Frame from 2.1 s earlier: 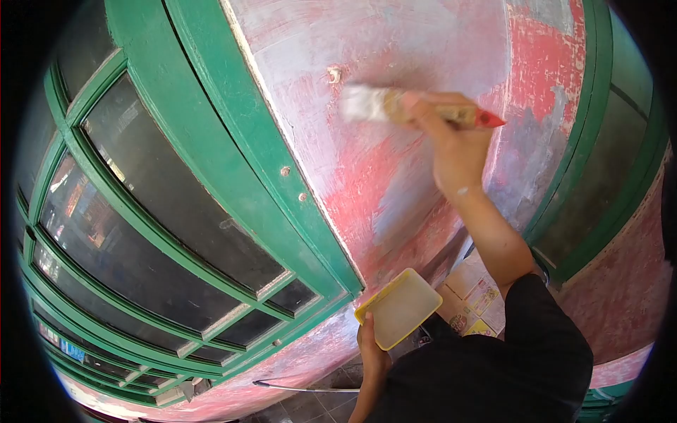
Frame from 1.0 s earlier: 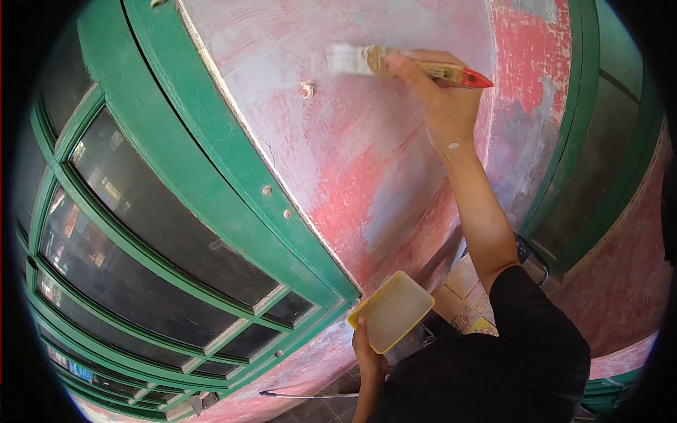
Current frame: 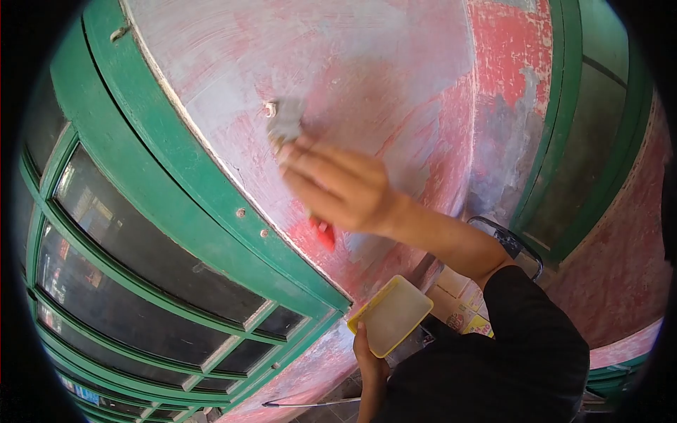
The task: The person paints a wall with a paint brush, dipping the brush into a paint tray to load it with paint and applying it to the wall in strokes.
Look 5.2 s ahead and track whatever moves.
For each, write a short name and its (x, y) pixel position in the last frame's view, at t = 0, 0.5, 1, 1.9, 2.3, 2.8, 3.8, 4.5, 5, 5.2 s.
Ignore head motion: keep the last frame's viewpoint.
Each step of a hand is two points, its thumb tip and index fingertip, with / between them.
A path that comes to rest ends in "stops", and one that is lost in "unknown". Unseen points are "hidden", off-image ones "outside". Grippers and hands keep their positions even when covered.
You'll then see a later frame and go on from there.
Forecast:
wooden paint brush with red tip: (298, 169) (382, 79) (337, 143) (420, 84) (350, 172) (346, 210) (346, 218) (343, 248) (397, 195) (380, 226)
right hand: (304, 181)/(294, 171) (360, 74)/(366, 73) (317, 148)/(319, 144) (403, 79)/(405, 72) (333, 180)/(336, 163) (341, 201)/(344, 193) (345, 229)/(340, 224) (352, 256)/(344, 247) (391, 203)/(403, 188) (376, 233)/(385, 216)

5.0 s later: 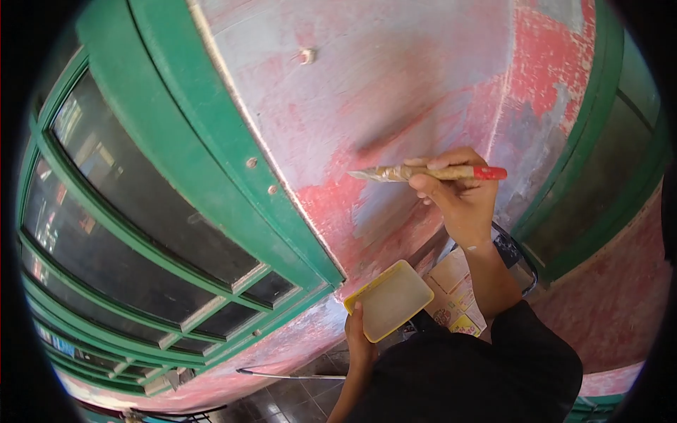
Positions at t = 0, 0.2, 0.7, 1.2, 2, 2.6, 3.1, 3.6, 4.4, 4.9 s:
wooden paint brush with red tip: (425, 173) (401, 202) (362, 189) (405, 167) (389, 141) (401, 117) (358, 107) (356, 107) (462, 111) (442, 151)
yellow plastic paint tray: (390, 300) (383, 302) (379, 303) (375, 299) (377, 303) (370, 307) stops
left hand: (353, 306)/(366, 297) (348, 309)/(360, 299) (345, 311)/(358, 302) (341, 307)/(354, 297) (341, 310)/(354, 300) stops
right hand: (418, 180)/(433, 167) (395, 209)/(409, 193) (362, 196)/(369, 183) (404, 170)/(413, 163) (388, 142)/(397, 137) (389, 113)/(405, 106) (354, 95)/(368, 87) (348, 100)/(364, 99) (459, 110)/(467, 107) (439, 150)/(443, 145)

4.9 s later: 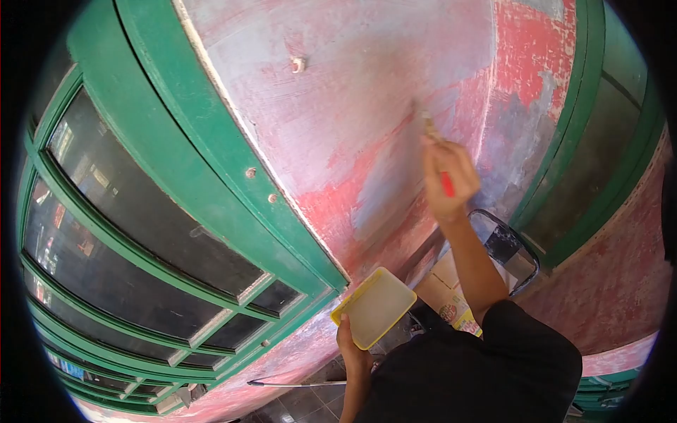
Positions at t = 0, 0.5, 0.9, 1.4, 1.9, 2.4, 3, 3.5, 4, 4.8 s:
wooden paint brush with red tip: (435, 148) (372, 255) (448, 170) (412, 268) (403, 271) (416, 265) (418, 266) (427, 266) (409, 278) (433, 269)
left hand: (342, 317)/(353, 307) (352, 313)/(363, 303) (351, 316)/(364, 307) (358, 312)/(366, 305) (356, 311)/(364, 307) stops
right hand: (432, 147)/(435, 141) (366, 262)/(371, 258) (447, 171)/(457, 165) (402, 271)/(407, 256) (398, 271)/(399, 256) (413, 258)/(422, 236) (418, 259)/(429, 243) (424, 262)/(436, 245) (402, 280)/(408, 269) (431, 264)/(440, 252)

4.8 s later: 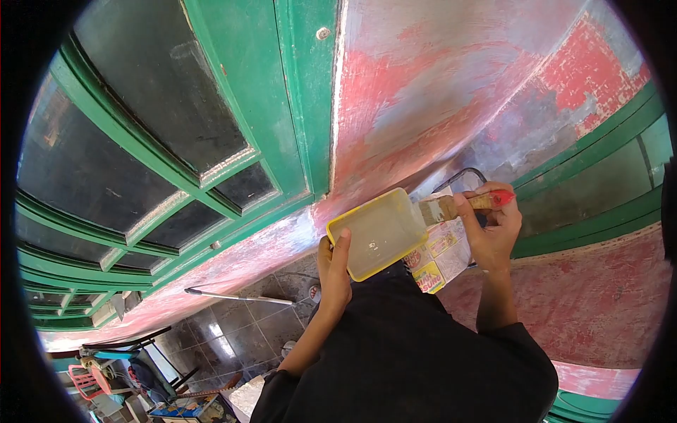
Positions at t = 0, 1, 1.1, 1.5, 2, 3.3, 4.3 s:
wooden paint brush with red tip: (461, 205) (431, 159) (438, 143) (436, 101) (446, 97) (419, 114) (427, 133)
yellow plastic paint tray: (377, 234) (363, 233) (358, 235) (341, 240) (343, 233) (348, 231) (351, 231)
left hand: (343, 231)/(349, 231) (324, 238)/(333, 228) (319, 241)/(329, 230) (299, 251)/(311, 238) (303, 246)/(313, 231) (306, 241)/(317, 227) (311, 239)/(319, 228)
right hand: (461, 199)/(476, 190) (445, 159)/(444, 154) (449, 144)/(449, 138) (431, 104)/(449, 94) (441, 100)/(463, 90) (406, 121)/(431, 106) (418, 138)/(441, 127)

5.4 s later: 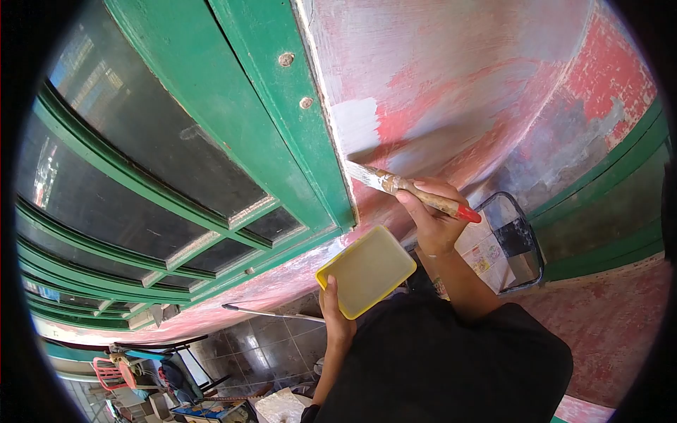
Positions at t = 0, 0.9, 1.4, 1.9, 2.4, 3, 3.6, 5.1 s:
wooden paint brush with red tip: (411, 190) (408, 198) (440, 181) (416, 180) (422, 178) (428, 179) (402, 201) (510, 130)
left hand: (327, 279)/(341, 265) (328, 281)/(339, 269) (327, 283)/(340, 270) (327, 283)/(341, 270) (329, 280)/(344, 267) (329, 278)/(341, 263) (328, 282)/(341, 269) (340, 279)/(355, 266)
right hand: (400, 197)/(419, 185) (399, 204)/(417, 193) (429, 182)/(447, 173) (408, 183)/(427, 173) (413, 181)/(428, 171) (420, 181)/(437, 177) (398, 189)/(411, 193) (494, 123)/(504, 127)

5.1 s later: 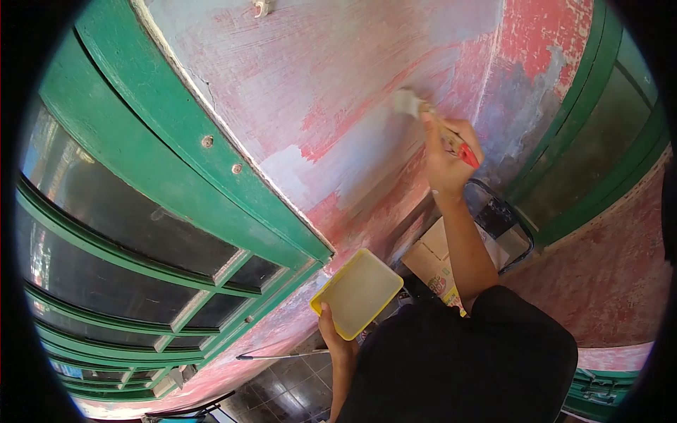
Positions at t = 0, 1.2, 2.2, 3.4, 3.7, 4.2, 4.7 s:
wooden paint brush with red tip: (436, 125) (338, 190) (387, 117) (431, 95) (435, 108) (449, 88) (494, 70)
yellow plastic paint tray: (358, 293) (360, 292) (353, 289) (378, 276) (398, 258) stops
left hand: (323, 306)/(336, 292) (324, 303)/(340, 289) (317, 301)/(330, 287) (346, 287)/(355, 274) (368, 268)/(376, 253) stops
right hand: (419, 124)/(429, 124) (331, 177)/(343, 180) (366, 113)/(386, 107) (425, 98)/(430, 98) (421, 106)/(434, 109) (441, 84)/(453, 91) (489, 62)/(492, 71)

